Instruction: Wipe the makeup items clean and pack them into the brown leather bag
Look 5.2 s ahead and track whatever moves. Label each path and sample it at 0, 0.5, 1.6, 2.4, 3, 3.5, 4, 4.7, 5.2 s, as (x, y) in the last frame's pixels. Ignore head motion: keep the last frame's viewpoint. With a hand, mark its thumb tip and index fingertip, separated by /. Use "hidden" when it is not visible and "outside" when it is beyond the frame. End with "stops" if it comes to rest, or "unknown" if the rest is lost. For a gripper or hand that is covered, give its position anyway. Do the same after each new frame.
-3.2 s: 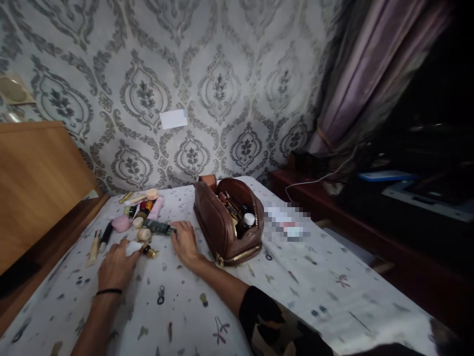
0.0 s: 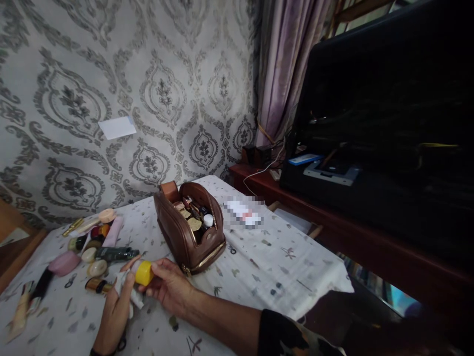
small jar with yellow lid: (143, 274) (144, 275) (141, 279) (142, 277) (143, 282) (140, 285) (140, 292) (144, 272) (138, 282)
left hand: (134, 269)/(140, 258) (135, 271)/(142, 261) (128, 272)/(140, 261) (139, 276)/(144, 257) (137, 272)/(145, 264) (138, 271)/(145, 267) (121, 268)/(135, 261) (130, 267)/(138, 253) (127, 264)/(142, 266)
right hand: (152, 263)/(153, 267) (150, 266)/(148, 266) (136, 287)/(146, 270) (133, 297)/(139, 269) (134, 302)/(137, 273) (132, 310)/(136, 276) (135, 314)/(133, 283) (135, 283)/(146, 271) (130, 300)/(137, 274)

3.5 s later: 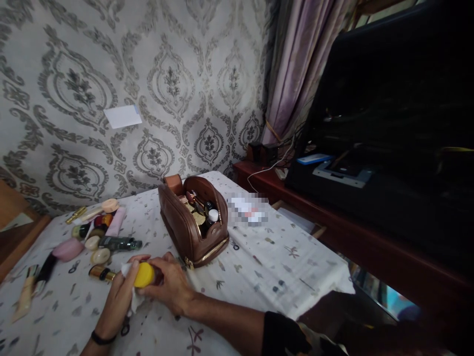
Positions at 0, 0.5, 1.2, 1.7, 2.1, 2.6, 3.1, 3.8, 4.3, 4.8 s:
small jar with yellow lid: (144, 275) (144, 282) (148, 263) (143, 272) (139, 276) (144, 266) (148, 261) (146, 264) (141, 271) (142, 268)
white wipe: (132, 284) (130, 283) (135, 271) (131, 283) (128, 285) (130, 284) (133, 279) (137, 281) (136, 290) (135, 289)
left hand: (142, 261)/(148, 258) (126, 257)/(139, 252) (135, 257)/(141, 244) (132, 254)/(146, 257) (130, 253)/(143, 259) (137, 261)/(139, 257) (142, 261)/(147, 254) (147, 270)/(150, 248) (134, 260)/(145, 261) (136, 261)/(147, 255)
right hand: (136, 299)/(140, 267) (138, 302)/(137, 273) (141, 273)/(150, 262) (135, 290)/(142, 264) (133, 292)/(137, 267) (136, 281)/(142, 258) (140, 274)/(150, 253) (140, 273)/(146, 256) (136, 283)/(146, 272) (142, 267)/(150, 270)

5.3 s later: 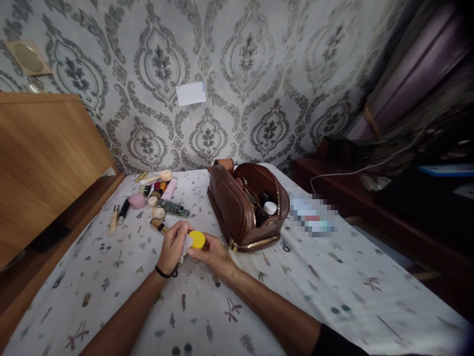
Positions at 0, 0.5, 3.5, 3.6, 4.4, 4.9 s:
small jar with yellow lid: (196, 240) (197, 240) (186, 252) (187, 251) (199, 242) (246, 229)
white wipe: (186, 246) (186, 250) (176, 268) (176, 268) hidden hidden
left hand: (188, 223)/(195, 231) (194, 229)/(201, 232) (193, 240)/(192, 231) (191, 245)/(189, 231) (189, 239)/(193, 235) (229, 242)/(240, 223)
right hand: (186, 251)/(190, 241) (188, 249)/(197, 227) (180, 272)/(182, 239) (180, 270)/(184, 238) (190, 256)/(199, 231) (240, 243)/(247, 219)

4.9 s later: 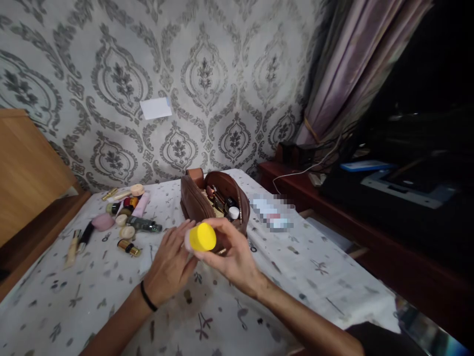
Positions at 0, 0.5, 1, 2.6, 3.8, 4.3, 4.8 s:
small jar with yellow lid: (201, 238) (227, 210) (227, 212) (221, 216) (222, 229) stops
left hand: (195, 253)/(202, 232) (212, 235)/(217, 217) (234, 218)/(230, 209) (223, 212)/(220, 209) (221, 229)/(219, 223) (218, 229)/(212, 228) (221, 226)/(217, 222)
right hand: (196, 254)/(203, 228) (222, 216)/(230, 202) (222, 219)/(231, 195) (234, 246)/(219, 235) (236, 251)/(224, 238) (234, 251)/(222, 237) (232, 253)/(221, 237)

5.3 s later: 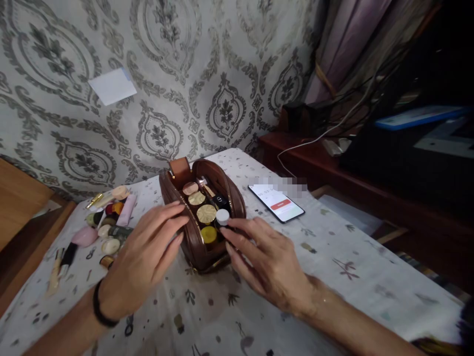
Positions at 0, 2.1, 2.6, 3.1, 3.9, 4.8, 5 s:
white wipe: (138, 279) (138, 279) (138, 279) (138, 279) (125, 274) (126, 271) (128, 270)
left hand: (178, 236)/(191, 223) (165, 303)/(173, 292) (165, 296)/(173, 292) (158, 285)/(167, 287) (96, 258)/(107, 255) (104, 217)/(100, 212) (97, 219)/(94, 212)

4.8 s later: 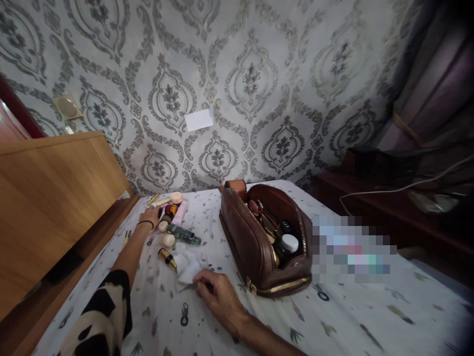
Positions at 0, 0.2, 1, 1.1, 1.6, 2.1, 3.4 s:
white wipe: (188, 265) (189, 264) (195, 280) (195, 280) (211, 271) (208, 269) hidden
dark green round jar: (158, 212) (156, 211) (212, 267) (213, 267) (216, 278) (211, 282) (208, 270)
left hand: (163, 213)/(160, 208) (159, 213)/(158, 207) (200, 262)/(204, 250) (197, 266)/(200, 255) (205, 271)/(210, 263) (211, 276)/(213, 259) unknown
right hand: (200, 285)/(190, 285) (200, 285)/(191, 285) (201, 283)/(206, 264) (203, 283)/(211, 266) (207, 285)/(209, 269) (205, 291)/(203, 271) (199, 288)/(204, 258)

